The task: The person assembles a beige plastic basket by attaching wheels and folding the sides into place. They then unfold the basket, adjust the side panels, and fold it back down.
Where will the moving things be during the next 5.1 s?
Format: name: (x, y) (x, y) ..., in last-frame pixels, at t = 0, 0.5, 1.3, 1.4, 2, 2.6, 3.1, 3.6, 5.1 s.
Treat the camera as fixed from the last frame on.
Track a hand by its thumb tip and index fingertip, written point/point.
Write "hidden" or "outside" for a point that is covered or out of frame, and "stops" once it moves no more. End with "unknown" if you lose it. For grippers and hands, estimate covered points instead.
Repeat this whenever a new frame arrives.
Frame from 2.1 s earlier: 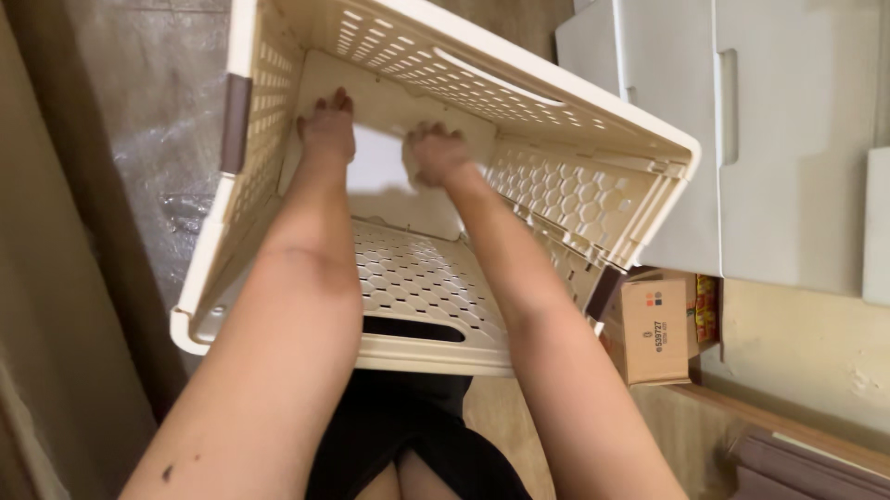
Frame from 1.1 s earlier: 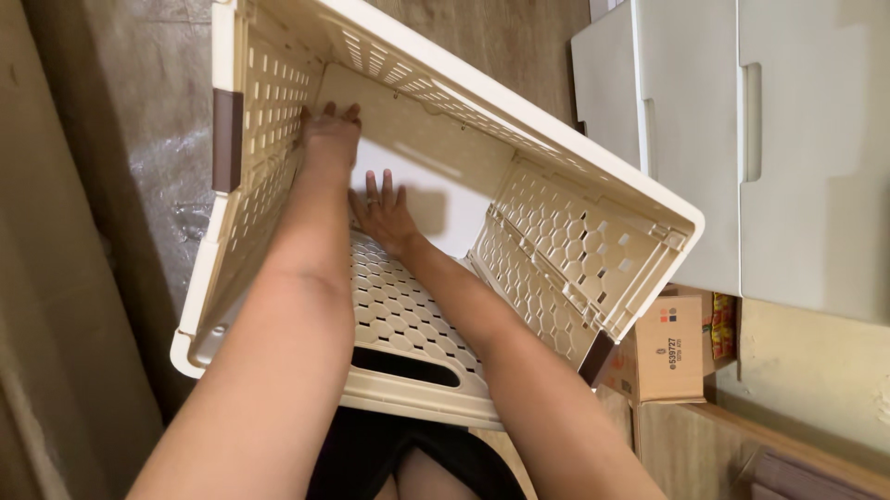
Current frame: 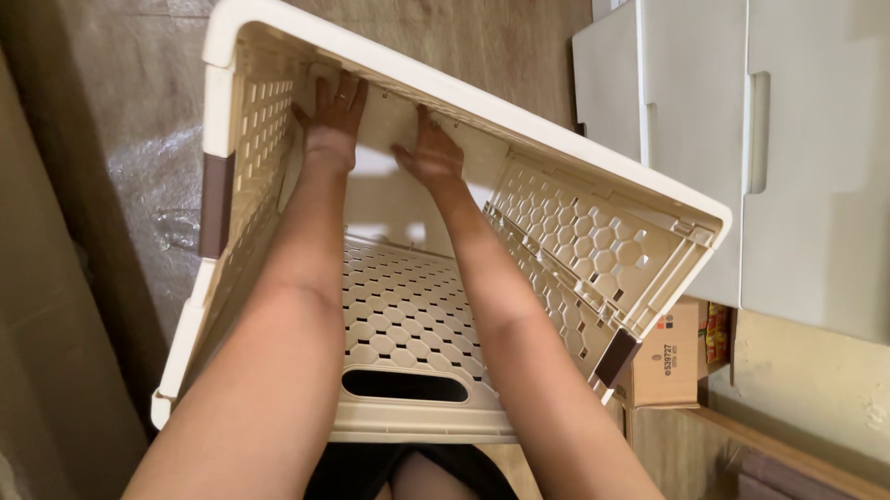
beige folding plastic basket: (414, 222) (398, 241) (373, 295) (374, 312) (370, 282) (366, 291) (374, 267) (395, 261) (356, 263)
left hand: (336, 146)/(362, 76) (350, 133)/(355, 84) (372, 157)/(372, 126) (363, 175)/(361, 146) (327, 204)/(355, 156) (303, 235)/(331, 175) (339, 271)/(334, 204) (340, 218)/(341, 201) (334, 231)/(334, 228)
right hand: (395, 151)/(426, 98) (402, 161)/(422, 107) (388, 207)/(397, 143) (392, 223)/(400, 160) (367, 285)/(353, 211) (363, 240)/(331, 204) (343, 242)/(341, 211) (426, 186)/(417, 191) (373, 242)/(363, 240)

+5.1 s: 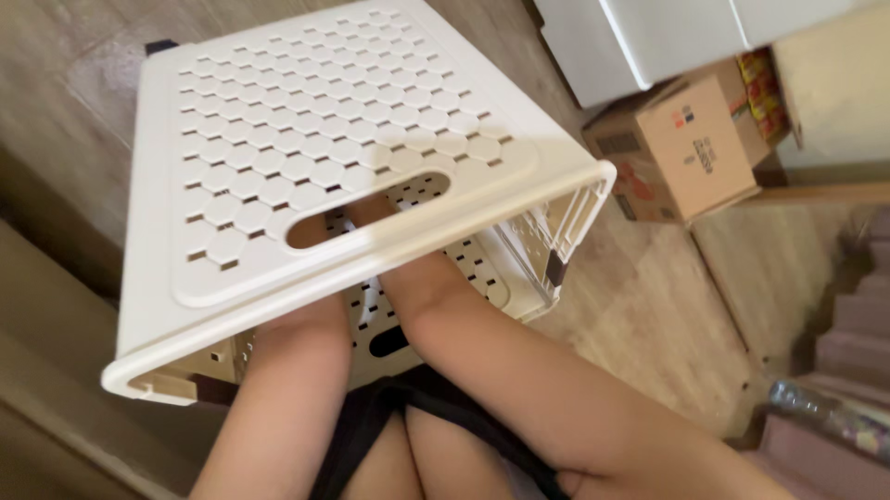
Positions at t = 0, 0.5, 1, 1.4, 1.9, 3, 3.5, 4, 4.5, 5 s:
beige folding plastic basket: (355, 187) (319, 200) (360, 191) (356, 170) (359, 140) (339, 29) (368, 44) outside outside outside
left hand: (320, 167)/(321, 165) (320, 170)/(320, 169) (314, 167)/(312, 166) (330, 172)/(324, 168) (325, 155)/(319, 152) outside outside outside outside/(162, 1) outside
right hand: (358, 161)/(351, 165) (361, 171)/(354, 174) (360, 165)/(352, 167) (351, 158)/(343, 159) (373, 143)/(364, 143) (369, 41)/(360, 31) outside outside outside (398, 177)/(368, 141)

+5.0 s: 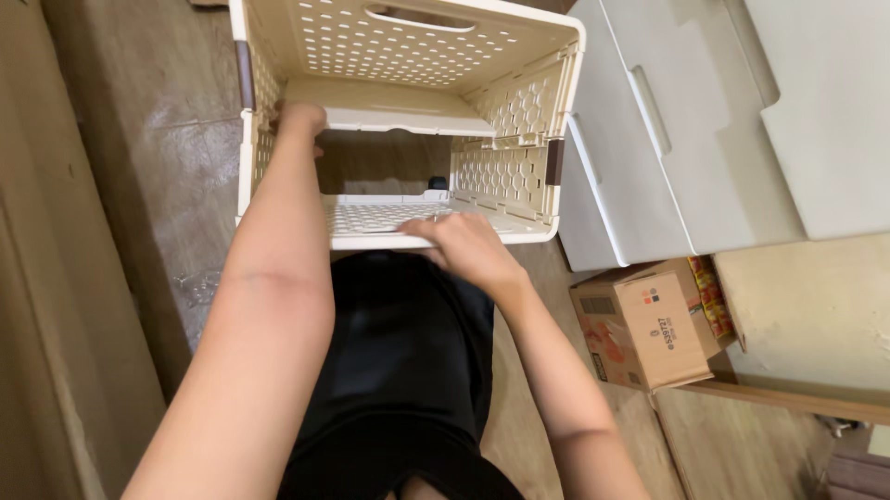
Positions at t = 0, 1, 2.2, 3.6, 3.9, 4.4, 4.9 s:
beige folding plastic basket: (403, 122) (407, 163) (410, 186) (408, 183) (404, 192) (418, 209) (418, 220)
left hand: (318, 117)/(305, 114) (322, 170)/(317, 175) (322, 226)/(327, 204) (305, 139)/(289, 173) (350, 195)/(338, 183) (328, 203)/(309, 163) (333, 204)/(315, 168)
right hand: (415, 261)/(399, 229) (465, 207)/(449, 179) (471, 231)/(453, 200) (440, 212)/(418, 228) (412, 163)/(413, 172) (382, 258)/(362, 206) (377, 262)/(354, 215)

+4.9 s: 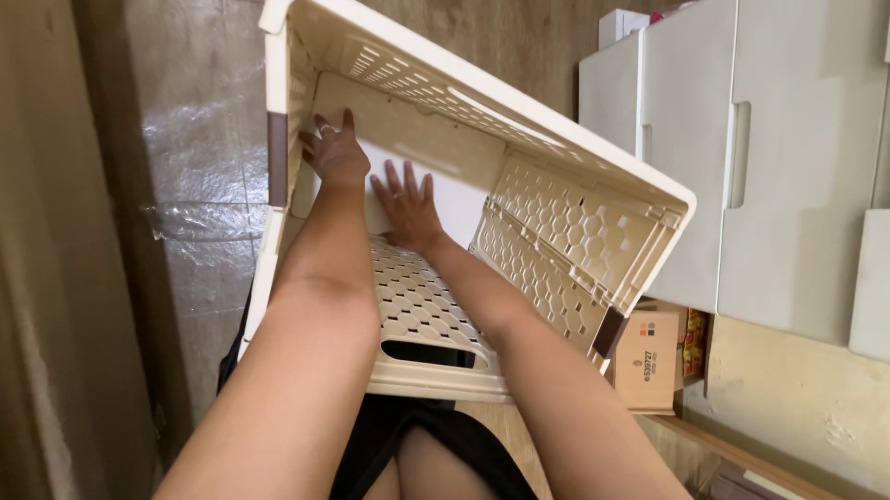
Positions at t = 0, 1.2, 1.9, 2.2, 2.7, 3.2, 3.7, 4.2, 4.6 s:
beige folding plastic basket: (445, 201) (468, 160) (465, 168) (470, 165) (459, 175) (459, 182) (456, 158) (474, 156) (477, 94)
left hand: (355, 154)/(345, 106) (362, 158)/(382, 132) (372, 166)/(382, 125) (391, 102)/(378, 67) (359, 24)/(368, 21) (389, 53)/(356, 3) (386, 24)/outside outside (386, 3)/outside
right hand: (387, 234)/(376, 176) (476, 199)/(476, 199) (545, 193)/(544, 184) (566, 179)/(561, 160) (561, 156)/(576, 149) (584, 138)/(577, 126) (590, 125)/(580, 107) (617, 134)/(603, 112) (570, 139)/(562, 114)

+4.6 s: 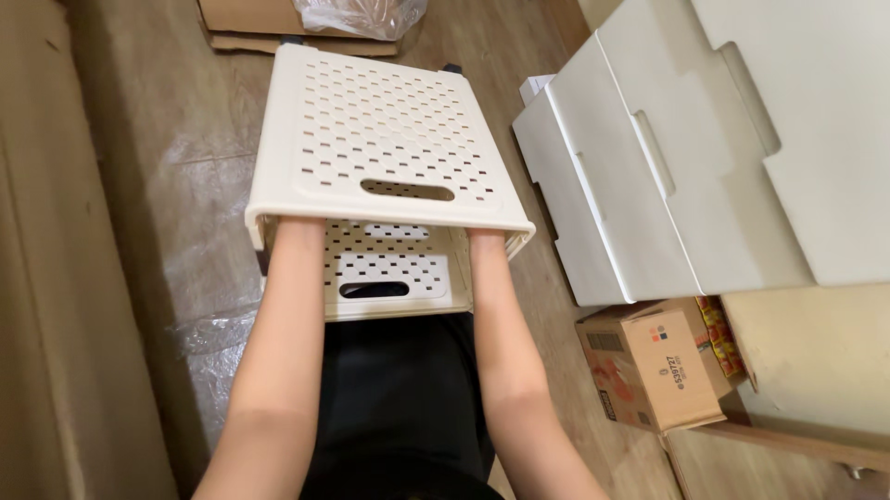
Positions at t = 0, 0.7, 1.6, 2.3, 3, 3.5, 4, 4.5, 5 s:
beige folding plastic basket: (389, 167) (370, 214) (363, 237) (373, 246) (355, 247) (344, 251) (349, 249) (386, 239) (387, 221)
left hand: (292, 129)/(313, 113) (284, 254)/(301, 239) (284, 286)/(300, 270) (343, 370)/(356, 363) (289, 318)/(264, 312) (269, 328)/(251, 312) (273, 319)/(263, 309) (315, 314)/(315, 304) (333, 298)/(328, 288)
right hand: (483, 173)/(470, 158) (451, 256)/(434, 248) (465, 274)/(493, 253) (465, 285)/(459, 270) (440, 285)/(440, 276) (421, 289)/(434, 272) (429, 284)/(426, 288) (461, 276)/(472, 266) (421, 265)/(445, 233)

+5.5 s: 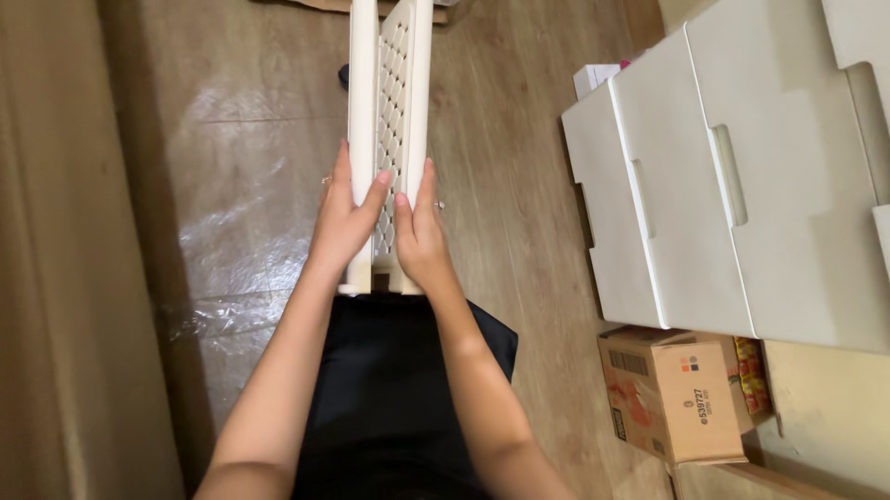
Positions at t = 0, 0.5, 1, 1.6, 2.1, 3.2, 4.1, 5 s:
beige folding plastic basket: (389, 139) (391, 152) (405, 169) (402, 156) (399, 152) (407, 166) (390, 157) (396, 157)
left hand: (383, 172)/(348, 140) (345, 178)/(323, 139) (339, 181)/(323, 147) (354, 178)/(333, 137) (402, 171)/(371, 137) (334, 180)/(327, 147) (329, 178)/(317, 142) (396, 182)/(370, 145)
right hand: (402, 197)/(429, 161) (453, 207)/(472, 176) (480, 214)/(493, 183) (462, 205)/(478, 172) (418, 188)/(432, 153) (487, 214)/(491, 183) (463, 205)/(461, 181) (406, 195)/(415, 162)

